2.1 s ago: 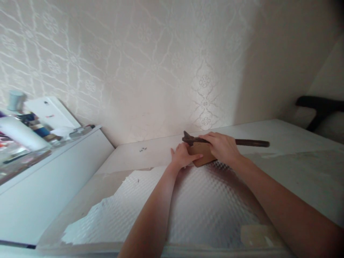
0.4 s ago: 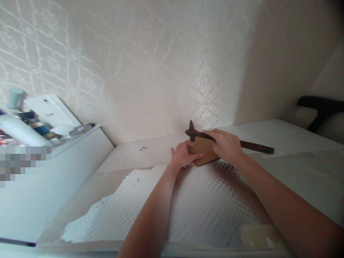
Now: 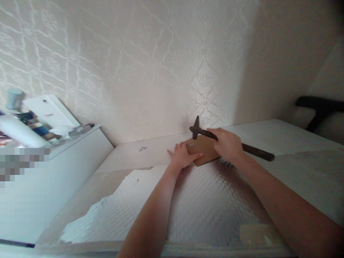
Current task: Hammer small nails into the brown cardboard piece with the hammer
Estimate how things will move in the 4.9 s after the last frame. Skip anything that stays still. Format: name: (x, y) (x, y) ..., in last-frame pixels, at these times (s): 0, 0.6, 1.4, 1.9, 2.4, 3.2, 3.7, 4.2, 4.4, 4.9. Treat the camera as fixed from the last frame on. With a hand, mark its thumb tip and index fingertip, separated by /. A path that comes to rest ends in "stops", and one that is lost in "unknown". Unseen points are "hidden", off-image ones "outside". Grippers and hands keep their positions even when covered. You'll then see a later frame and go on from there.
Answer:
dark wooden-handled hammer: (223, 140) (243, 142) (244, 148) stops
brown cardboard piece: (204, 152) (207, 153) (200, 155) (198, 154) (198, 155) (199, 153) (203, 158) (203, 161) stops
small metal nail: hidden hidden hidden (143, 148) (148, 144) (155, 138) (195, 142) (194, 147) (194, 149) (194, 150)
left hand: (204, 155)/(189, 145) (202, 160)/(191, 147) (195, 150)/(186, 143) (141, 139)/(142, 139) unknown
right hand: (215, 138)/(207, 131) (235, 139)/(232, 133) (200, 148)/(197, 144) (200, 147)/(197, 144) (200, 146)/(197, 144) (199, 146)/(197, 144) (201, 151)/(198, 147) (205, 151)/(199, 148) (208, 148)/(203, 145) (212, 145)/(208, 143)

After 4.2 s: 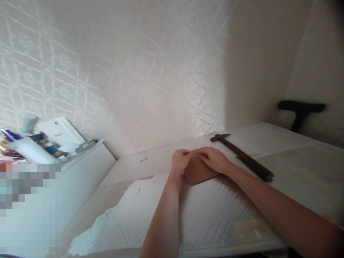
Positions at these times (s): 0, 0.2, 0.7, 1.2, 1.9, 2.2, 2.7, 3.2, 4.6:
dark wooden-handled hammer: (236, 151) (236, 151) (236, 151) (236, 151) (238, 150) (238, 149) (221, 143) (217, 144) (217, 147)
left hand: (190, 155)/(192, 154) (189, 157)/(191, 155) (189, 159)/(191, 157) (189, 159)/(191, 158) stops
right hand: (201, 157)/(196, 154) (204, 154)/(199, 152) (207, 151)/(204, 149) (223, 146)/(222, 142) (234, 148)/(235, 144) (234, 147)/(235, 143) (218, 144)/(214, 136) (216, 146)/(208, 140) (217, 149)/(206, 145)

